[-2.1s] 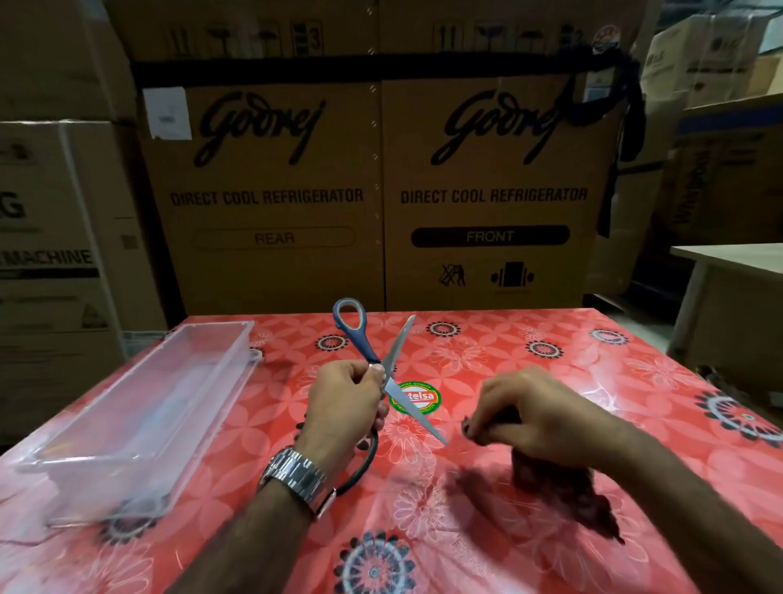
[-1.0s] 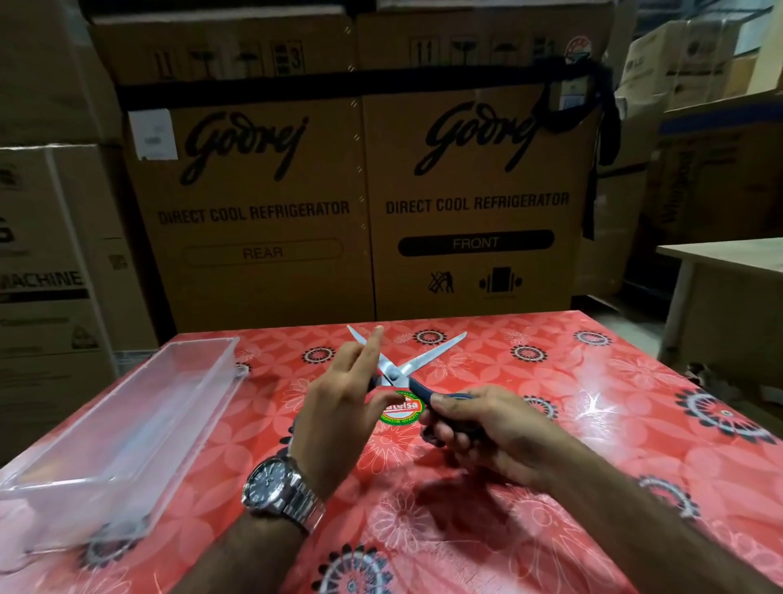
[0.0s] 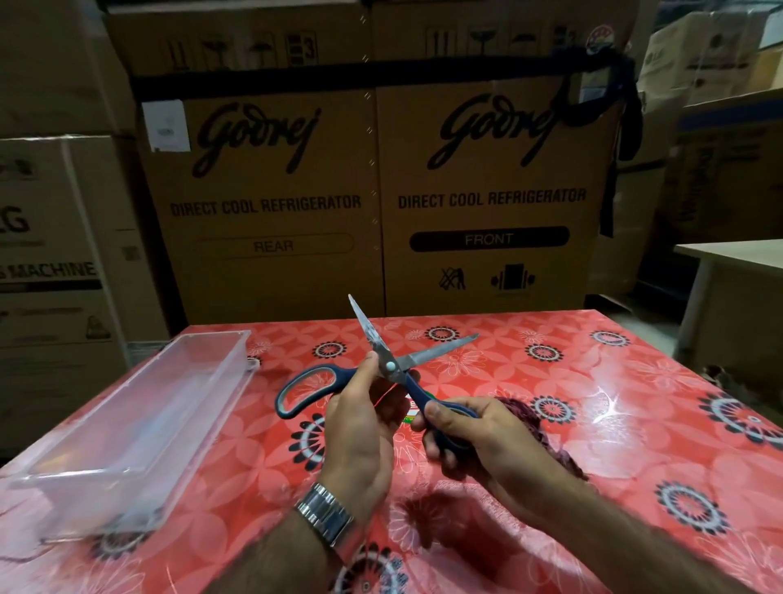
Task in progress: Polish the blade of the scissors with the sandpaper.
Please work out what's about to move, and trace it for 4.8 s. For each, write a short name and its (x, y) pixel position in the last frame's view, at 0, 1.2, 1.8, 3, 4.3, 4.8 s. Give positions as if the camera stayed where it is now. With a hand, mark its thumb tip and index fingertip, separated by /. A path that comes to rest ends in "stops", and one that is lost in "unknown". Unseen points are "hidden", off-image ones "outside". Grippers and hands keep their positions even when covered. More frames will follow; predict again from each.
blue-handled scissors: (389, 367) (367, 367) (374, 370) (400, 370) (400, 370) (393, 370)
dark maroon sandpaper: (520, 429) (493, 436) (452, 397) (436, 387) (443, 385) (454, 388)
left hand: (379, 352)/(402, 364) (373, 353)/(385, 365) (380, 357)/(391, 374) (401, 352)/(424, 382) (399, 353)/(420, 378) (395, 350)/(415, 380)
right hand: (421, 408)/(412, 432) (451, 412)/(448, 387) (428, 386)/(431, 369) (424, 372)/(424, 375) (422, 378)/(423, 386) (433, 372)/(437, 383)

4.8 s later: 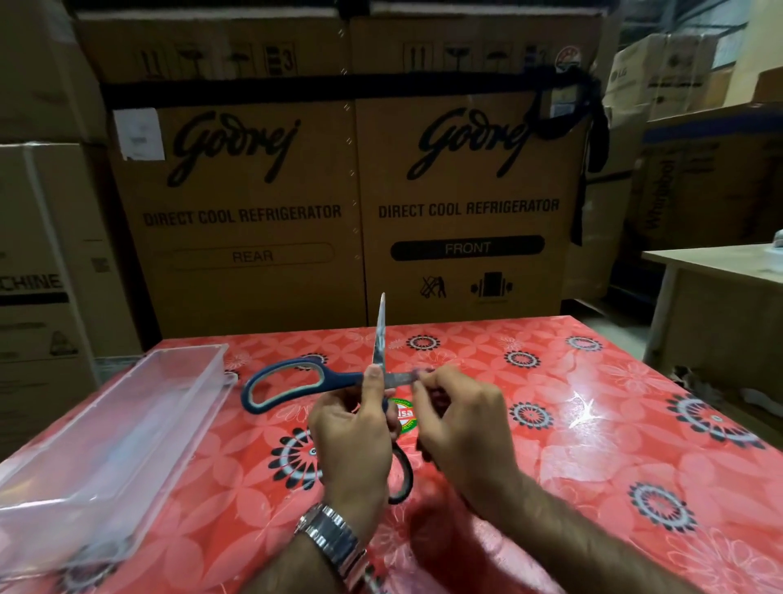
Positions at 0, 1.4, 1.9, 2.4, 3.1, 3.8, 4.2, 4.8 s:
blue-handled scissors: (374, 382) (386, 385) (386, 386) (372, 382) (402, 410) (400, 416) (398, 416) (393, 418)
dark maroon sandpaper: (433, 402) (447, 396) (428, 405) (485, 382) (448, 406) (451, 393) (461, 387) (443, 416)
left hand: (376, 362)/(396, 392) (391, 367)/(414, 404) (386, 365)/(406, 397) (373, 366)/(390, 400) (412, 391)/(416, 422) (408, 400)/(411, 431) (403, 400)/(409, 426) (398, 403)/(407, 428)
right hand: (414, 383)/(418, 395) (428, 368)/(430, 380) (409, 389)/(412, 402) (464, 362)/(463, 369) (433, 387)/(434, 393) (440, 379)/(437, 387) (448, 374)/(445, 376) (425, 401)/(421, 403)

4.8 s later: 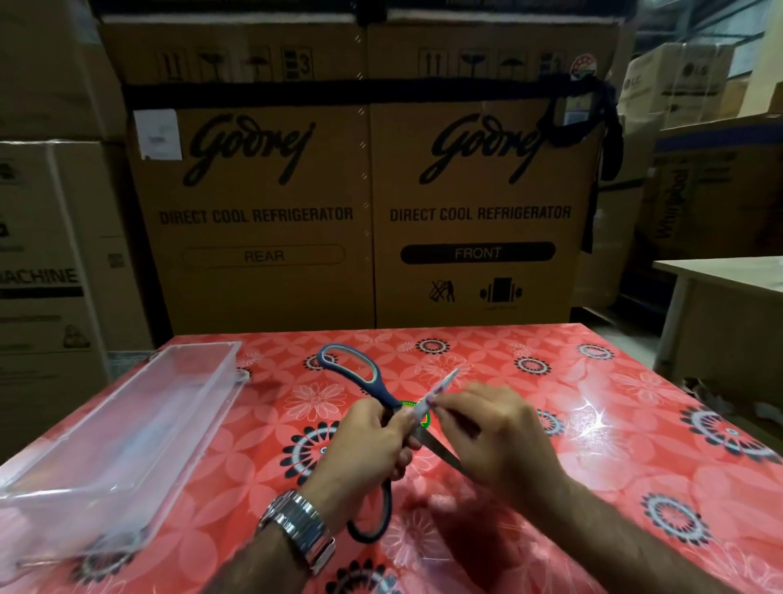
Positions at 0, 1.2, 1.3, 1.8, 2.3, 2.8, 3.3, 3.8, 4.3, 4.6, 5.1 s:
dark maroon sandpaper: (455, 420) (444, 422) (462, 401) (444, 424) (468, 396) (445, 425) (466, 396) (459, 406) (460, 412) (462, 406) (480, 401)
left hand: (411, 405)/(419, 431) (410, 403)/(419, 420) (407, 403)/(414, 421) (412, 404)/(421, 423) (411, 402)/(419, 421) (413, 404)/(422, 423) (409, 401)/(417, 418) (412, 403)/(420, 421) (415, 406)/(422, 422) (405, 400)/(414, 415) (401, 402)/(412, 428)
right hand: (438, 404)/(434, 406) (429, 412)/(427, 419) (450, 388)/(448, 392) (427, 412)/(427, 423) (457, 381)/(451, 385) (429, 411)/(427, 420) (458, 383)/(455, 386) (447, 392)/(444, 400) (444, 398)/(440, 408) (443, 396)/(442, 401) (454, 377)/(445, 381)

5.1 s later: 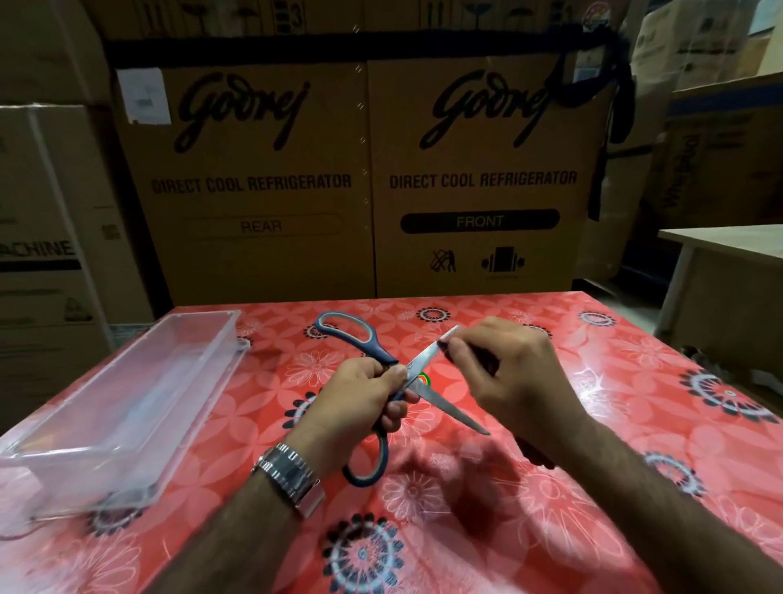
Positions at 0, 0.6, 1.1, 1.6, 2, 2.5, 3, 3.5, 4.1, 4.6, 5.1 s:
blue-handled scissors: (399, 376) (405, 385) (402, 383) (409, 387) (407, 381) (407, 384) stops
dark maroon sandpaper: (482, 363) (442, 398) (448, 402) (462, 380) (454, 374) (466, 361) (471, 358) (476, 360) (450, 394) (480, 369) (459, 386)
left hand: (403, 365)/(414, 390) (413, 379)/(425, 397) (409, 377)/(421, 394) (414, 376)/(422, 392) (411, 371)/(419, 389) (411, 373)/(418, 390) stops
right hand: (456, 339)/(447, 344) (427, 386)/(420, 396) (431, 386)/(430, 396) (451, 358)/(445, 367) (437, 361)/(436, 369) (449, 347)/(444, 350) (455, 344)/(448, 348) (456, 345)/(452, 349) (433, 374)/(429, 378) (459, 349)/(456, 352) (448, 363)/(442, 366)

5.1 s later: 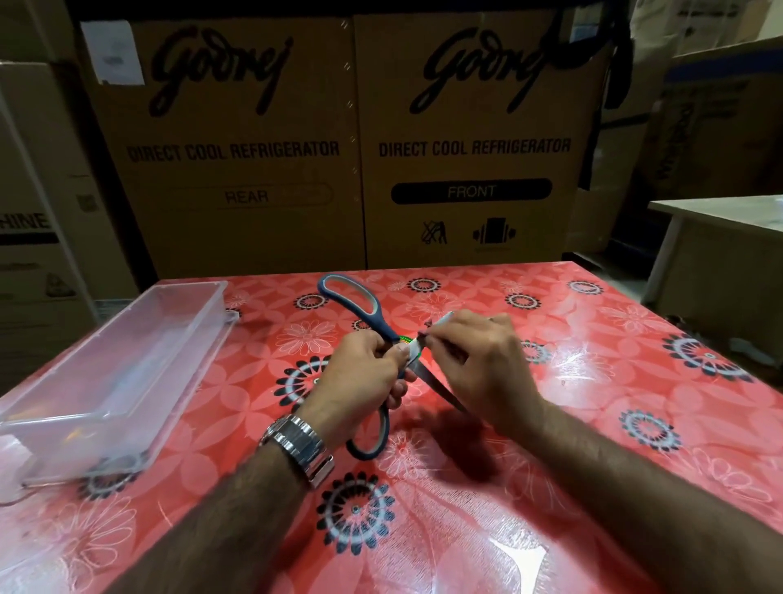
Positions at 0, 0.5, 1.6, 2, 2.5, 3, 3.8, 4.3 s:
dark maroon sandpaper: (448, 350) (436, 358) (469, 330) (474, 333) (458, 334) (443, 368) (442, 331) (453, 325)
right hand: (436, 328)/(431, 331) (416, 342)/(411, 344) (448, 317)/(445, 325) (453, 320)/(450, 323) (438, 322)/(432, 321) (416, 365)/(404, 361) (428, 315)/(428, 325) (439, 311)/(438, 321)

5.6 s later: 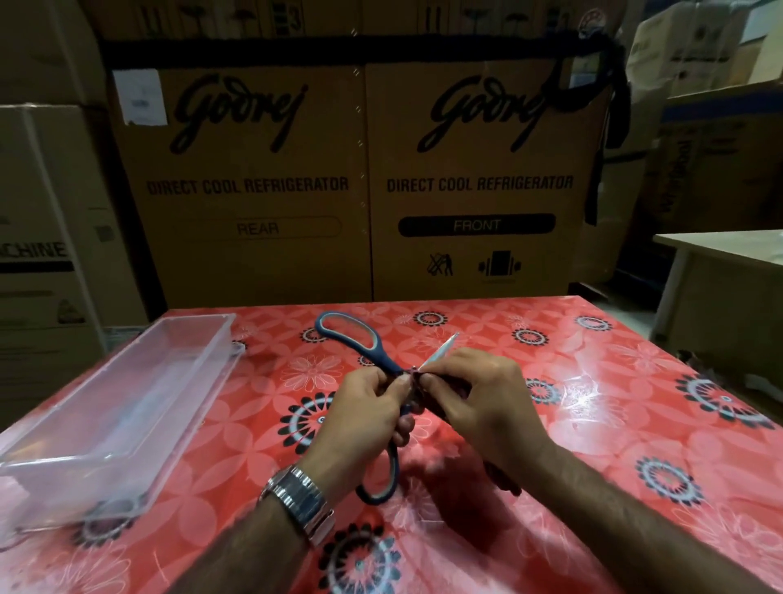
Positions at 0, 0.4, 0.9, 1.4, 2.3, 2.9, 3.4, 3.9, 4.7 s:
dark maroon sandpaper: (453, 387) (446, 384) (456, 383) (457, 390) (457, 388) (455, 392) (456, 392) (459, 389) (460, 371)
right hand: (426, 375)/(416, 372) (429, 369)/(424, 367) (434, 371)/(427, 365) (442, 368)/(440, 383) (434, 372)/(434, 380) (434, 371)/(442, 385) (438, 368)/(446, 382) (436, 368)/(446, 382) (439, 353)/(445, 364)

